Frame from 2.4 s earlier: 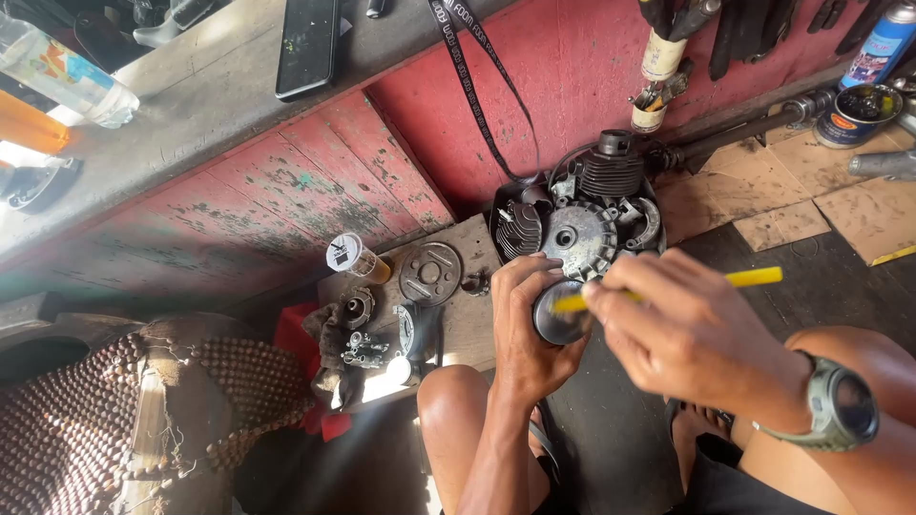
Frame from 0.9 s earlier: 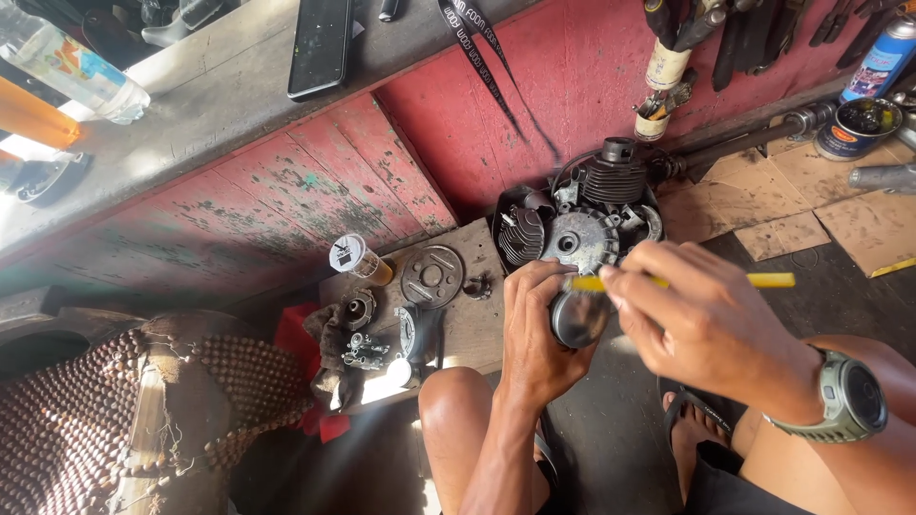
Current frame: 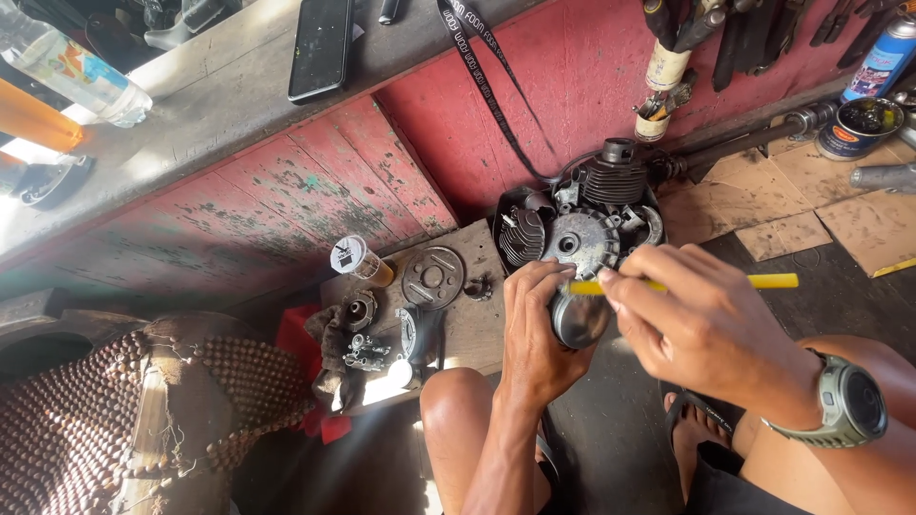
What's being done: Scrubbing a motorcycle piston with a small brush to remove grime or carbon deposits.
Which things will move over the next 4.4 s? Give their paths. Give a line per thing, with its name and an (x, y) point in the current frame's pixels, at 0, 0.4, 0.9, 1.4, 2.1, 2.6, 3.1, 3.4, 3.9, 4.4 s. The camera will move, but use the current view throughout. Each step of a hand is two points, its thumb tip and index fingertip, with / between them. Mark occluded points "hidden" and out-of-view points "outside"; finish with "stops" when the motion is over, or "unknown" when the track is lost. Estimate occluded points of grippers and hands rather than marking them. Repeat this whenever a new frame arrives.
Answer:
small yellow-handled brush: (673, 285) (667, 293) (667, 295) (662, 304) (656, 314) (674, 289) (660, 311) (662, 304) (662, 311) (671, 293)
right hand: (616, 291)/(610, 290) (608, 300)/(606, 300) (610, 306)/(602, 300) (599, 317)/(597, 312) (597, 326)/(591, 325) (619, 292)/(610, 291) (594, 320)/(589, 315) (602, 313)/(593, 303) (595, 320)/(589, 309) (607, 296)/(612, 300)

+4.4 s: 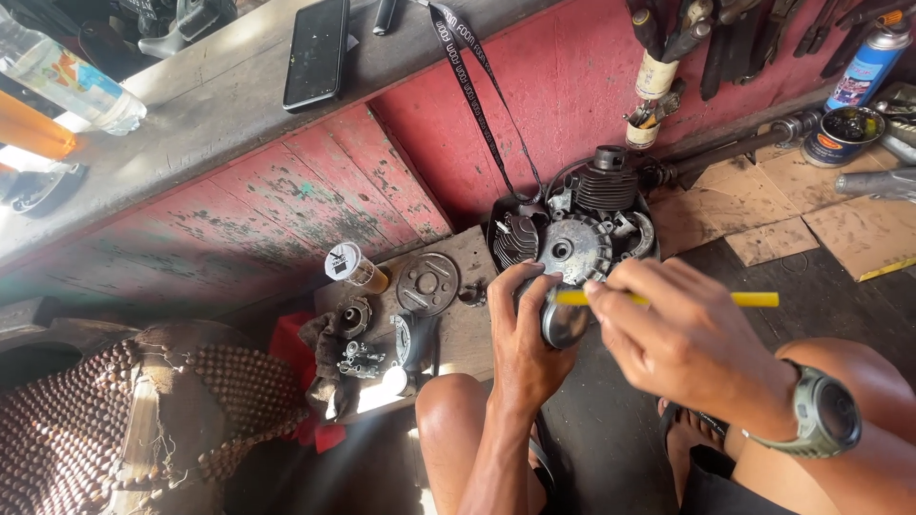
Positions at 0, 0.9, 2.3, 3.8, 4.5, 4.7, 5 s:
small yellow-handled brush: (660, 299) (651, 320) (655, 309) (665, 304) stops
left hand: (581, 311)/(555, 275) (581, 309)/(555, 278) (586, 312)/(552, 278) (597, 316)/(553, 280) stops
right hand: (598, 302)/(603, 306) (583, 326)/(582, 323) (593, 312)/(593, 311) (610, 304)/(601, 303) (609, 305)/(606, 311) stops

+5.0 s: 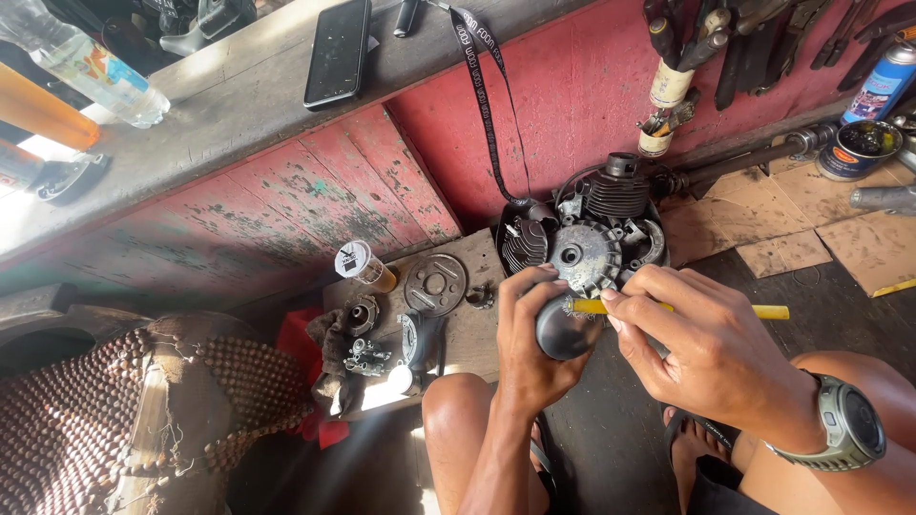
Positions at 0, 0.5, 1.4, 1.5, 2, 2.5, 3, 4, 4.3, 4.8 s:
round metal piston: (567, 328) (573, 329) (560, 329) (569, 331) (555, 326) (563, 331) (547, 321) (545, 320) (558, 325) (547, 322)
left hand: (604, 323)/(562, 284) (610, 325)/(569, 285) (596, 328)/(554, 285) (603, 328)/(564, 285) (593, 327)/(548, 283) (597, 332)/(558, 286) (586, 329)/(543, 278) (585, 326)/(541, 278) (598, 332)/(553, 284) (587, 327)/(543, 279)

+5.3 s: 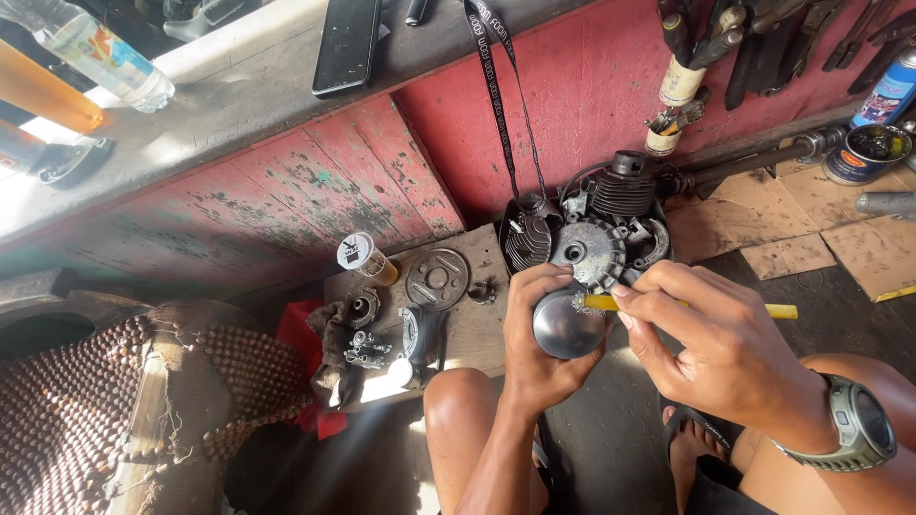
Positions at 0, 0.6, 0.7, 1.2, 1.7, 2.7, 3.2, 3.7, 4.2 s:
left hand: (610, 332)/(568, 281) (601, 322)/(557, 273) (610, 332)/(568, 279) (613, 328)/(566, 277) (602, 323)/(559, 276) (605, 320)/(563, 277) (613, 320)/(570, 279) (612, 316)/(574, 278) (609, 313)/(575, 277)

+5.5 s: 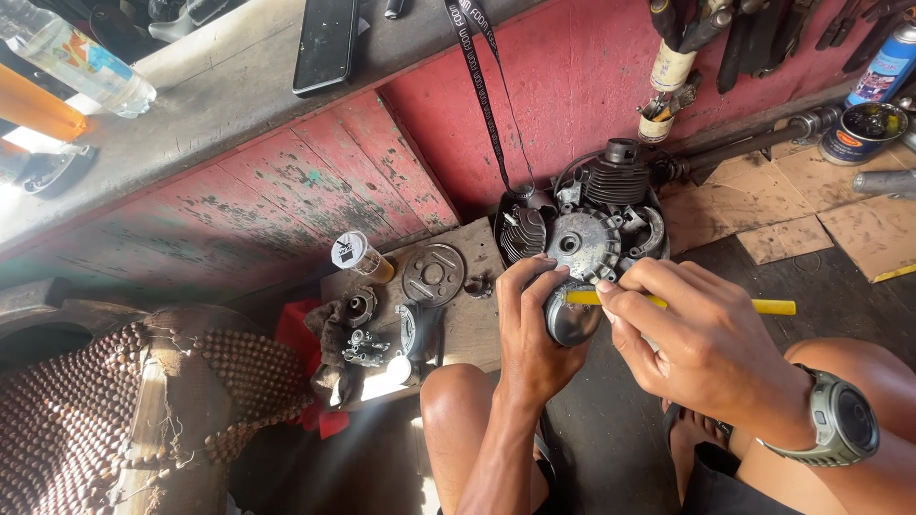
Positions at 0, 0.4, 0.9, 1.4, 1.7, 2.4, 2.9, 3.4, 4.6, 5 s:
round metal piston: (572, 315) (571, 313) (571, 308) (573, 312) (572, 310) (573, 310) (574, 309) (572, 306) (569, 302) (558, 298)
small yellow-handled brush: (676, 302) (669, 308) (656, 328) (665, 312) (662, 314) (663, 313) (663, 314) (660, 320) (667, 314) (668, 314)
right hand: (612, 297)/(608, 301) (605, 304)/(603, 308) (593, 333)/(587, 331) (601, 315)/(595, 314) (599, 318)/(589, 315) (598, 318)/(589, 314) (601, 318)/(589, 314) (598, 330)/(590, 328) stops

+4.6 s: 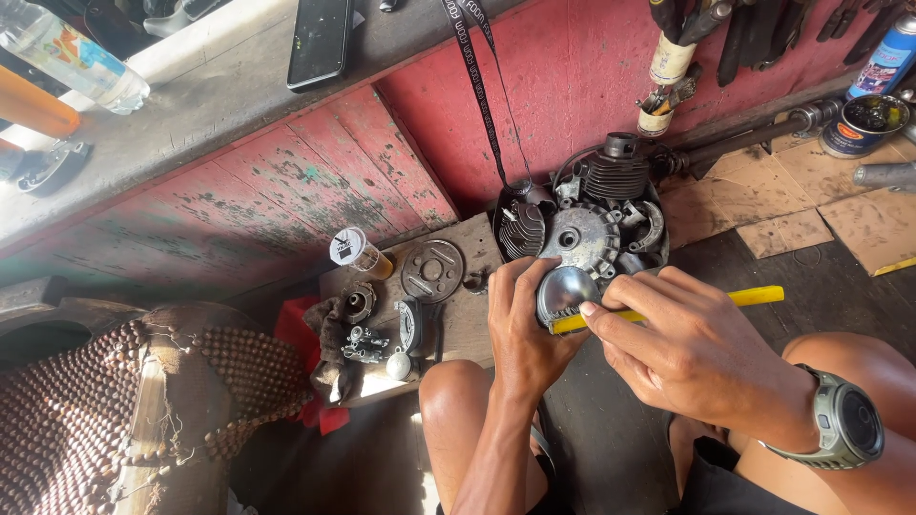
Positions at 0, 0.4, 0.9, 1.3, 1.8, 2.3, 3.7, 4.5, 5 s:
round metal piston: (567, 298) (556, 294) (560, 295) (542, 292) (545, 301) (577, 311) (567, 309) (547, 298) (563, 307)
small yellow-handled brush: (666, 309) (666, 310) (664, 313) (670, 306) (680, 289) (679, 295) (672, 288) (667, 297) (671, 280)
left hand: (595, 302)/(556, 261) (579, 297)/(545, 260) (591, 302)/(549, 259) (572, 301)/(533, 263) (577, 307)/(538, 267) (607, 308)/(569, 270) (596, 306)/(559, 267) (591, 305)/(538, 262) (591, 302)/(556, 266)
right hand: (602, 323)/(597, 323) (602, 328)/(593, 323) (600, 325)/(592, 323) (603, 318)/(602, 320) (617, 294)/(613, 296) (615, 296)/(610, 297) (616, 286)/(611, 294) (613, 308)/(609, 311) (619, 281)/(613, 284)

